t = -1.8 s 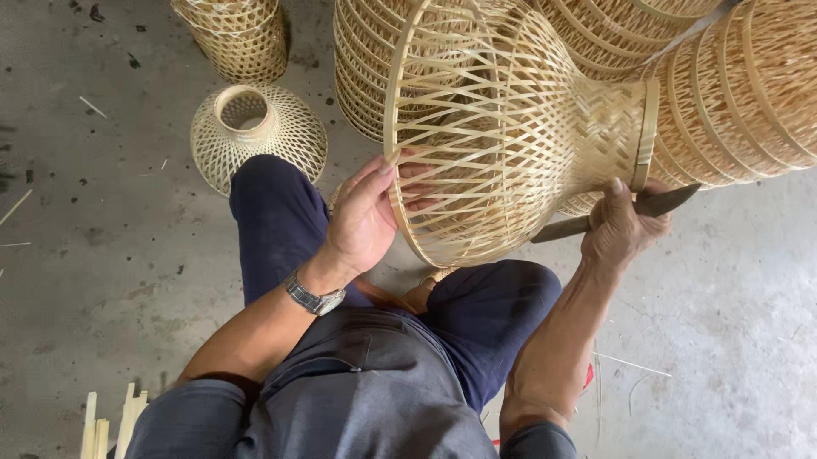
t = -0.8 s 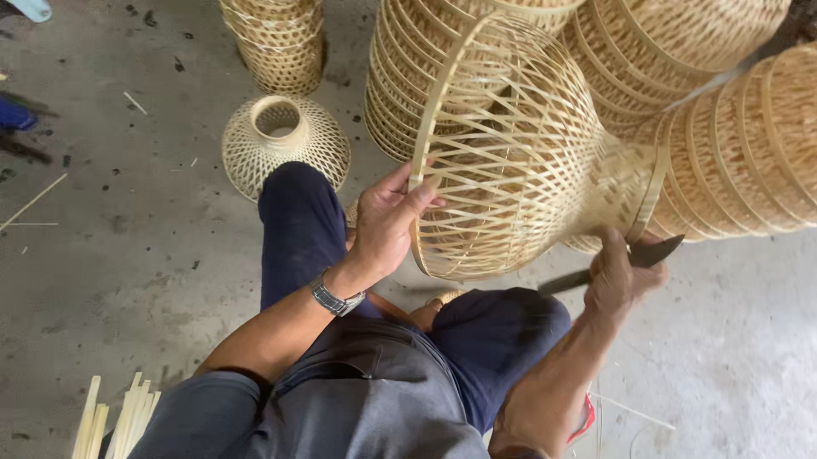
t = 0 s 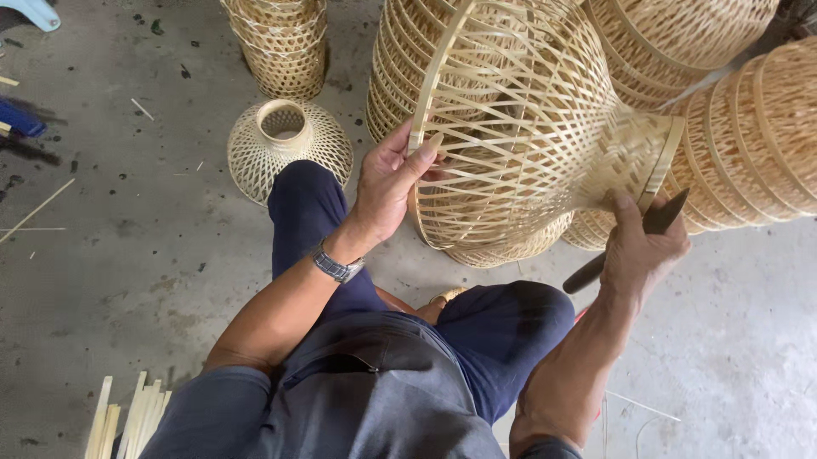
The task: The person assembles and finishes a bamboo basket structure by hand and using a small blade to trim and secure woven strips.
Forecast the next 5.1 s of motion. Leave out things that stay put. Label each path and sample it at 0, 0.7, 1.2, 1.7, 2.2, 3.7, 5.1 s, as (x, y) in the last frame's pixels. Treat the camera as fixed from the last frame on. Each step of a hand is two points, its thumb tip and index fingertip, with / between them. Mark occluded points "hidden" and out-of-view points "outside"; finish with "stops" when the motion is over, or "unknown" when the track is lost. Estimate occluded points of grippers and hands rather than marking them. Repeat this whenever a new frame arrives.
large flared woven bamboo basket: (534, 128) (535, 129) (532, 139) (533, 143) (549, 143) (560, 136) (547, 137)
dark-bladed knife: (628, 242) (630, 241) (625, 245) (629, 248) (630, 254) (646, 258) (598, 269)
left hand: (429, 148)/(438, 117) (448, 165)/(452, 128) (441, 171)/(448, 147) (445, 182)/(448, 143) (443, 180)/(450, 142) (455, 171)/(445, 139) (425, 159)/(434, 154)
right hand: (621, 193)/(631, 190) (622, 195)/(630, 195) (618, 201)/(630, 195) (622, 205)/(632, 208) (635, 208)/(650, 206) (639, 205)/(641, 225) (599, 228)/(598, 232)

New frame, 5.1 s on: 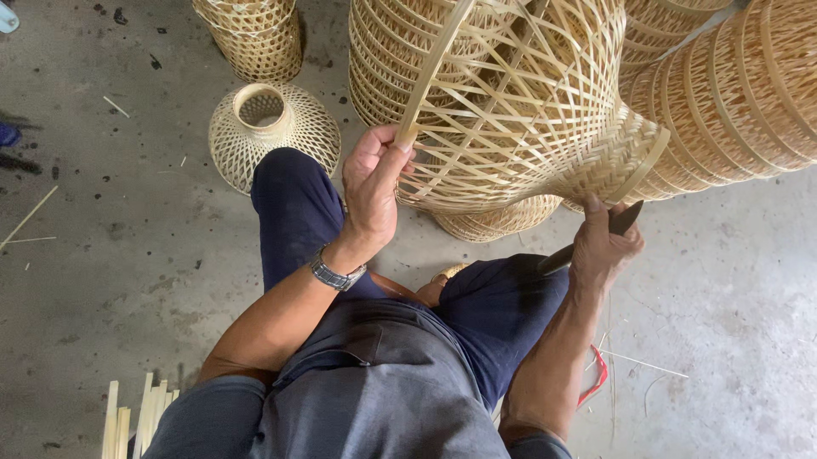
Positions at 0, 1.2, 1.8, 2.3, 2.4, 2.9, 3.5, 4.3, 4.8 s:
large flared woven bamboo basket: (530, 105) (541, 98) (527, 104) (521, 113) (517, 113) (512, 109) (518, 96) (521, 89) (525, 100)
left hand: (403, 140)/(412, 134) (382, 134)/(394, 99) (415, 99)/(427, 71) (405, 104)/(416, 89) (402, 109)/(404, 95) (365, 112)/(379, 99) (358, 122)/(383, 111) (375, 127)/(390, 111) (405, 95)/(415, 75)
right hand: (591, 195)/(591, 198) (602, 199)/(597, 196) (590, 200)/(588, 196) (584, 201)/(580, 192) (580, 199)/(579, 190) (583, 198)/(586, 195) (587, 186)/(588, 178) (596, 176)/(589, 175) (592, 196)/(591, 189)

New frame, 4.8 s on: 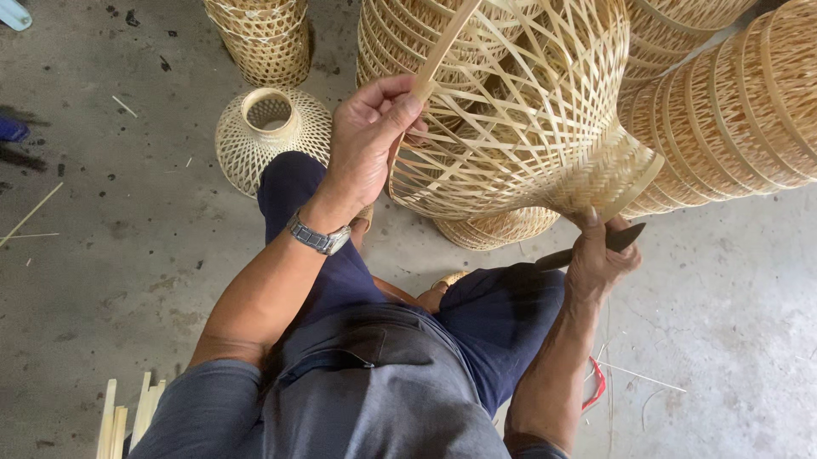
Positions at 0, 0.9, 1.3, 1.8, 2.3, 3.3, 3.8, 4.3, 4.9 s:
large flared woven bamboo basket: (530, 110) (535, 120) (520, 124) (505, 139) (500, 141) (503, 155) stops
dark-bladed knife: (591, 246) (595, 249) (590, 254) (580, 256) (576, 257) (567, 261) (564, 261) stops
left hand: (413, 102)/(423, 83) (429, 139)/(438, 133) (421, 137)/(446, 122) (380, 123)/(441, 149) (399, 133)/(460, 147) (445, 183)/(467, 153) (442, 179)/(454, 147) (444, 202)/(456, 162) (452, 190)/(462, 148)
right hand: (593, 205)/(592, 199) (599, 211)/(594, 211) (590, 220)/(590, 212) (581, 225)/(579, 219) (577, 226)/(575, 219) (571, 230)/(569, 229) stops

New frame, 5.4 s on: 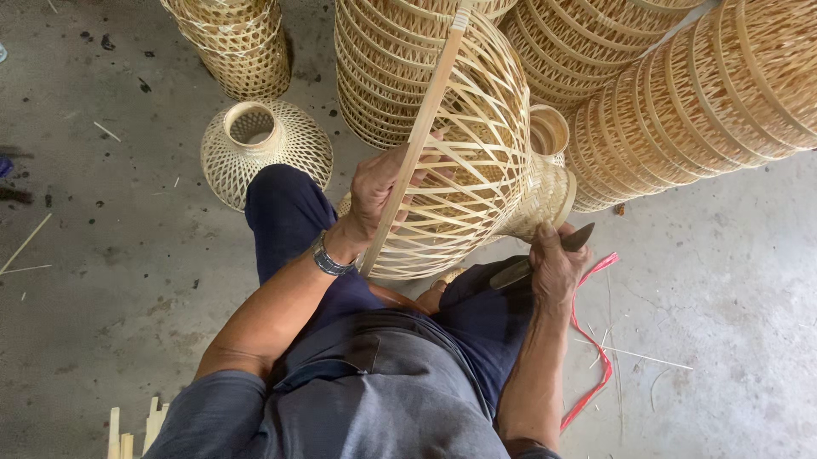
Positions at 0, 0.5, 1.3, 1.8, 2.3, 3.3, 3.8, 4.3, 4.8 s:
large flared woven bamboo basket: (468, 153) (465, 156) (490, 142) (503, 129) (493, 108) (484, 101) (501, 84) (522, 78) (496, 76)
dark-bladed knife: (544, 256) (540, 257) (563, 254) (576, 243) hidden hidden hidden (515, 206) (529, 219)
left hand: (426, 177)/(435, 144) (430, 199)/(430, 171) (389, 140)/(405, 123) (428, 111)/(444, 109) (432, 123)/(442, 111) (441, 114)/(450, 98) (409, 51)/(431, 41) (430, 27)/(449, 25) (440, 34)/(456, 27)
right hand: (547, 224)/(541, 221) (542, 225)/(537, 222) (566, 221)/(563, 217) (581, 204)/(576, 203) (503, 224)/(516, 184) (497, 193)/(520, 166) (548, 206)/(586, 169) (479, 174)/(540, 115) (489, 157)/(511, 118)

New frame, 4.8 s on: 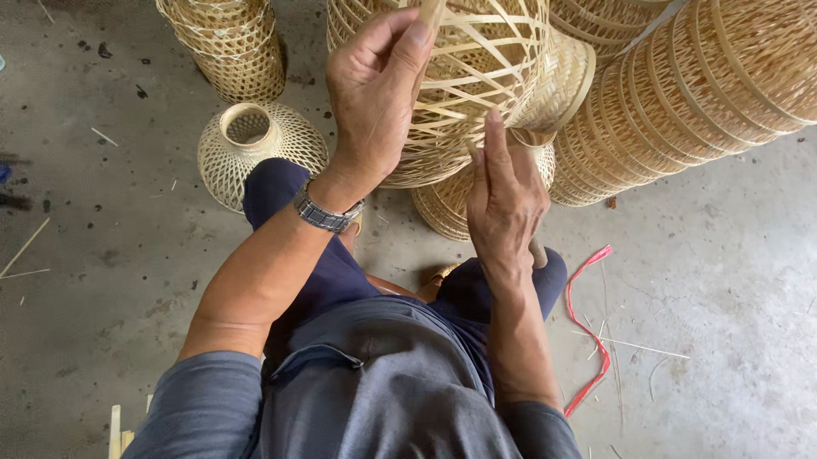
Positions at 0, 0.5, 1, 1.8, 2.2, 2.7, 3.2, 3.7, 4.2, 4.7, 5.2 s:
large flared woven bamboo basket: (479, 71) (450, 70) (470, 72) (501, 83) (492, 83) (490, 88) (495, 95) (486, 111) (487, 116) (480, 113) (480, 106)
dark-bladed knife: (517, 210) (553, 225) (553, 203) (561, 212) (558, 219) (551, 224) (565, 227) (576, 226) (576, 231) (553, 221) (522, 209)
left hand: (423, 32)/(439, 25) (361, 2)/(381, 3) (344, 42)/(364, 43) (394, 100)/(399, 75) (393, 109)/(395, 79) (379, 104)/(381, 96) (383, 95)/(388, 79) (384, 108)/(389, 98) (377, 115)/(391, 97) (411, 132)/(420, 105) (429, 136)/(436, 111)
right hand: (477, 152)/(496, 113) (568, 167)/(557, 187) (577, 155)/(564, 175) (575, 170)/(568, 191) (571, 176)/(566, 201) (558, 186)/(550, 198) (564, 188)/(559, 185) (576, 185)/(571, 179) (579, 190)/(573, 192) (602, 198)/(608, 176) (453, 179)/(476, 122)

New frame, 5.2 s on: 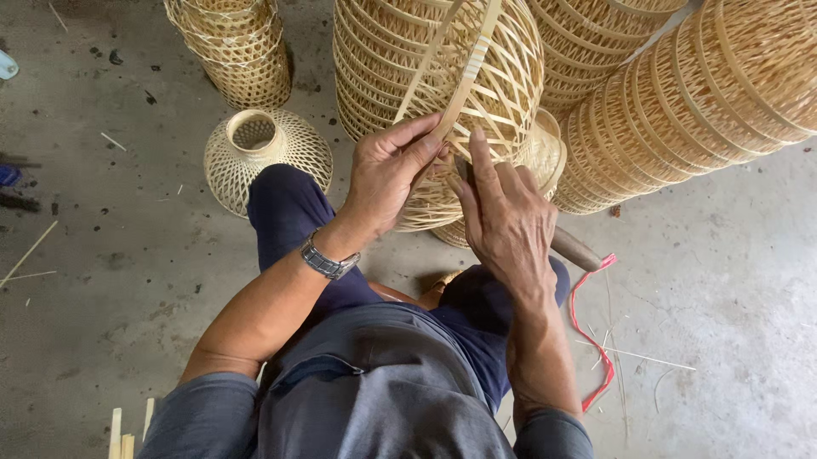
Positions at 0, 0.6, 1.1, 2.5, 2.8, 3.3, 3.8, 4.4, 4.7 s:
large flared woven bamboo basket: (485, 112) (490, 117) (484, 113) (484, 123) (484, 113) (493, 106) (494, 102) (502, 100) (504, 101)
dark-bladed knife: (526, 214) (516, 216) (510, 222) hidden (564, 246) (566, 225) (572, 225) (580, 229) (566, 229)
left hand: (434, 141)/(442, 116) (435, 144)/(447, 121) (431, 136)/(441, 113) (421, 142)/(433, 121) (388, 133)/(404, 114) (399, 114)/(400, 98) (400, 122)/(404, 96) (397, 106)/(375, 78) (451, 132)/(438, 120)
right hand: (458, 184)/(482, 127) (453, 184)/(469, 133) (450, 187)/(455, 149) (569, 166)/(582, 139) (579, 186)/(562, 203) (564, 180)/(565, 181) (573, 183)/(574, 179) (561, 193)/(564, 190) (535, 198)/(544, 199)

